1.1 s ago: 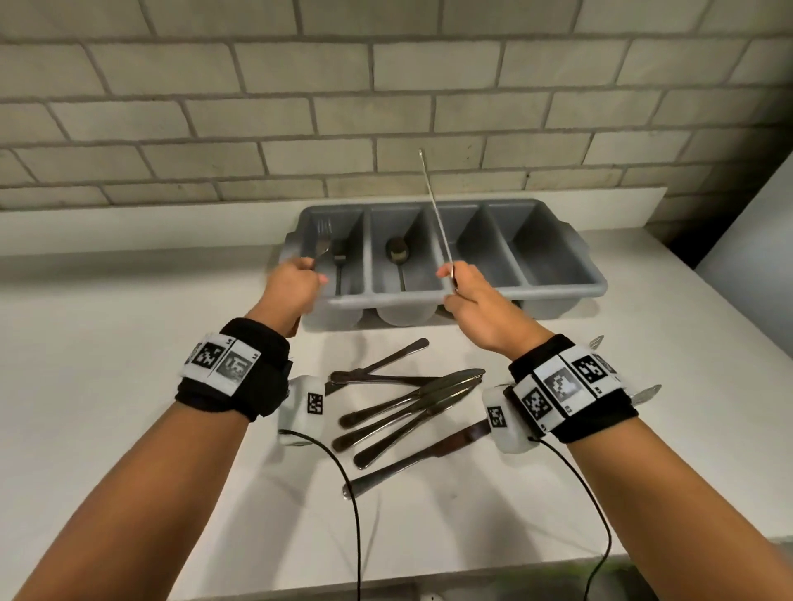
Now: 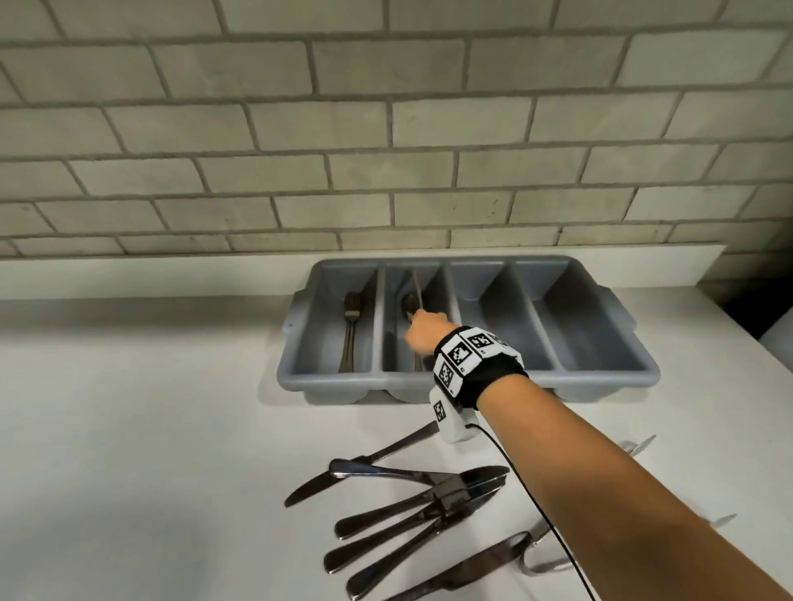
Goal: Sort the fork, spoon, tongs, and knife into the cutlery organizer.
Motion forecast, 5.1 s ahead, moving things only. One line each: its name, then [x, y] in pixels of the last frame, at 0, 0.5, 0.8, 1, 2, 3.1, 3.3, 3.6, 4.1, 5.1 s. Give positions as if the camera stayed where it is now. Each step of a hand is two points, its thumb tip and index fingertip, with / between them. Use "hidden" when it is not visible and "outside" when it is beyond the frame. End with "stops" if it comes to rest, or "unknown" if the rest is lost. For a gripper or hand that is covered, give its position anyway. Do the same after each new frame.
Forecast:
metal spoon: [419, 297] [412, 323] stops
pair of table knives: [421, 488] [421, 488] [421, 488] [421, 488] [419, 472] hidden hidden hidden hidden [480, 329]
right hand: [421, 324]/[424, 322] [402, 347]/[399, 324] [440, 397]/[430, 399] [457, 464]/[452, 469] [476, 475]/[481, 447] unknown

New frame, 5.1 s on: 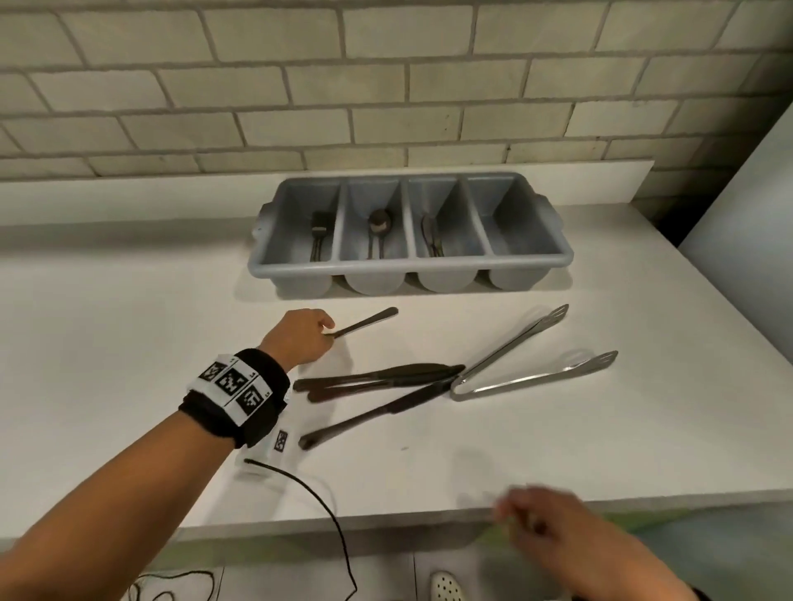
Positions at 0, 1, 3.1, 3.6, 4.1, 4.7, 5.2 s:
table knife: [384, 385] [384, 385] [384, 385] [384, 385] [384, 385] [379, 377] [343, 367]

